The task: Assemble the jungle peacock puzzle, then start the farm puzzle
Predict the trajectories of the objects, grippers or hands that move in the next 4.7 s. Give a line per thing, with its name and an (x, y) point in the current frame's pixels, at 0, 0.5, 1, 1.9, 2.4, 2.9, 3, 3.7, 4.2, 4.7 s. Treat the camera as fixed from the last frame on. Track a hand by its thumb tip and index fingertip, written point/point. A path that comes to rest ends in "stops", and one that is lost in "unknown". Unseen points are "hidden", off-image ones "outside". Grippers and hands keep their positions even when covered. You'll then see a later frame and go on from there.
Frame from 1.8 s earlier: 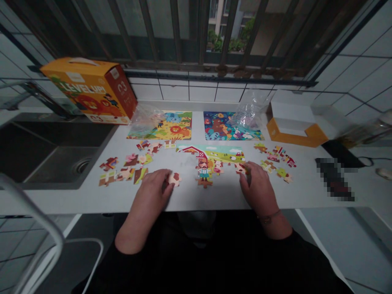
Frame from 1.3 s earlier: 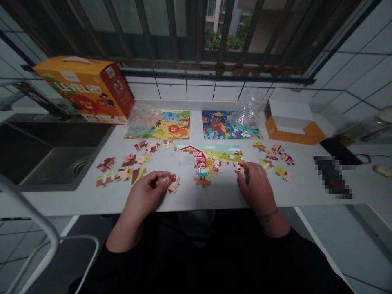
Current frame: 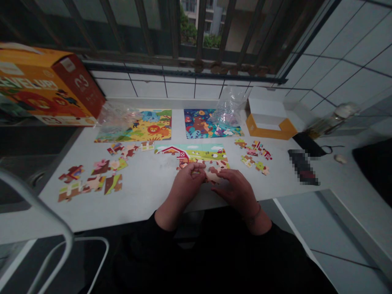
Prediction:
cream cow-body puzzle piece with brown spots: (212, 175) (213, 173) (211, 167) (211, 167) (211, 170) (173, 173) (155, 176) stops
left hand: (204, 175)/(205, 168) (207, 171)/(209, 165) (199, 169)/(203, 167) (199, 173)/(204, 167) (203, 173)/(209, 174) (164, 180)/(168, 174) (149, 183)/(154, 178) (98, 188)/(88, 187) (98, 189)/(87, 187) (128, 160)/(120, 159)
right hand: (213, 187)/(216, 175) (218, 182)/(216, 182) (218, 175)/(215, 175) (217, 173)/(213, 172) (221, 175)/(216, 174) (219, 176)/(217, 176) (218, 177)/(217, 177) stops

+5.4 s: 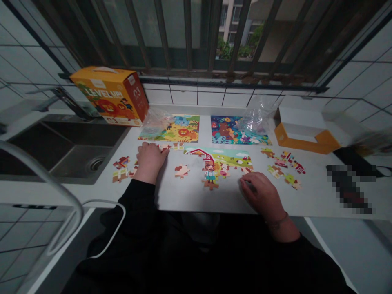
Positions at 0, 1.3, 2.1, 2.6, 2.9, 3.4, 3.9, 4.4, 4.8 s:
brown-and-cream cow-back puzzle piece: (165, 149) (236, 175) (232, 171) stops
left hand: (167, 149)/(158, 150) (235, 177)/(227, 173) (228, 186)/(231, 174) (229, 186)/(231, 174) (229, 187)/(232, 174) (230, 187)/(233, 174) (230, 187)/(233, 175) (231, 188)/(233, 176) (197, 167)/(199, 160)
right hand: (242, 182)/(240, 183) (237, 186)/(238, 176) (239, 178)/(235, 173) stops

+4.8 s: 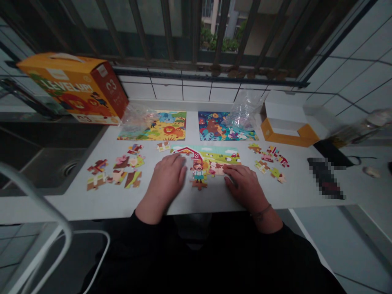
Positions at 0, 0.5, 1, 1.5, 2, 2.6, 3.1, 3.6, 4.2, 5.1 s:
cream cow-body puzzle piece with brown spots: (168, 172) (168, 172) (169, 177) (221, 186) (225, 184) (225, 182) stops
left hand: (184, 168)/(186, 160) (162, 183)/(162, 169) (169, 183)/(169, 171) (218, 196)/(222, 183) (223, 191)/(224, 180) (217, 190)/(222, 181) (217, 191)/(224, 179) (217, 190)/(223, 179) (217, 190)/(222, 180) (218, 189)/(219, 183)
right hand: (227, 178)/(224, 172) (228, 178)/(225, 172) (229, 177)/(226, 172) (253, 174)/(249, 174) (229, 192)/(230, 183) (232, 189)/(232, 184) (233, 186)/(229, 184) (232, 185)/(227, 181) (233, 187)/(228, 181) (272, 177)/(272, 169)

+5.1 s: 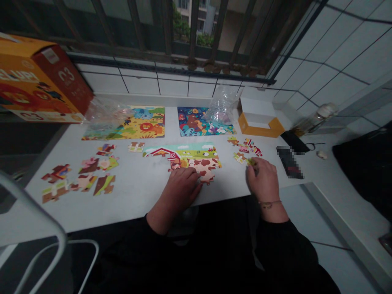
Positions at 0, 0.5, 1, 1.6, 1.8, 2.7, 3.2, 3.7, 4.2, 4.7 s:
green puzzle piece with pink snout: (252, 163) (253, 165) (218, 171) (216, 171) (216, 171) (215, 172) (217, 172) (207, 176) (192, 178) (191, 178)
left hand: (199, 185)/(201, 178) (199, 184)/(203, 176) (200, 186)/(204, 176) (200, 186)/(204, 176) (199, 185)/(204, 176) (199, 184)/(202, 176) (199, 184)/(203, 177) (192, 181)/(192, 170) (190, 186)/(190, 177) (189, 185)/(191, 179)
right hand: (248, 167)/(248, 160) (256, 170)/(256, 163) (226, 178)/(220, 174) (225, 176)/(221, 167) (223, 178)/(221, 167) (222, 179)/(220, 172) (221, 180)/(222, 172) (213, 182)/(212, 173) (198, 184)/(198, 177) (196, 184)/(197, 184)

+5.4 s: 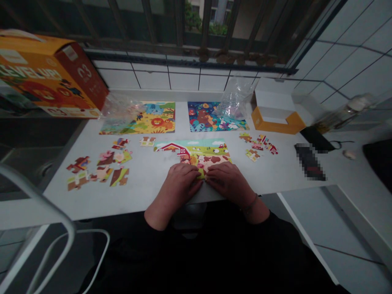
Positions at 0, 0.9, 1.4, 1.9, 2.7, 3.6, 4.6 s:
cow-rump puzzle piece with yellow-green edge: (101, 175) (101, 175) (101, 175) (105, 173) (126, 166) (227, 167) (230, 170)
left hand: (199, 181)/(201, 177) (182, 180)/(185, 176) (104, 176)/(94, 180) (107, 176)/(101, 175) (126, 169)/(122, 161) (205, 180)/(208, 172) (206, 184)/(215, 179)
right hand: (207, 180)/(206, 178) (209, 182)/(208, 181) (209, 181)/(208, 180) (209, 181)/(208, 179) (210, 181)/(207, 178) (227, 175)/(229, 167) (237, 178)/(235, 171)

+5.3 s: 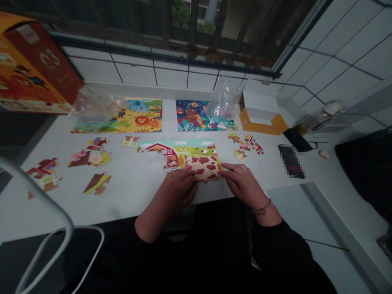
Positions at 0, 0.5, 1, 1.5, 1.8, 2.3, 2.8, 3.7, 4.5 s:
brown and green striped puzzle piece: (97, 184) (97, 184) (97, 184) (97, 184) (97, 184) (108, 186) (156, 187) (195, 195) (182, 194)
left hand: (194, 186)/(200, 182) (194, 186)/(201, 181) (194, 186)/(202, 180) (189, 187)/(193, 184) (133, 179)/(134, 176) (115, 186)/(105, 177) (155, 186)/(142, 191) (188, 194)/(190, 189) (165, 190)/(169, 187)
right hand: (227, 178)/(218, 173) (221, 180)/(213, 171) (222, 181)/(212, 173) (220, 182)/(212, 180) (220, 182)/(213, 180) (220, 182)/(213, 180) (222, 181)/(215, 178) (203, 202)/(203, 188) (188, 204)/(187, 195)

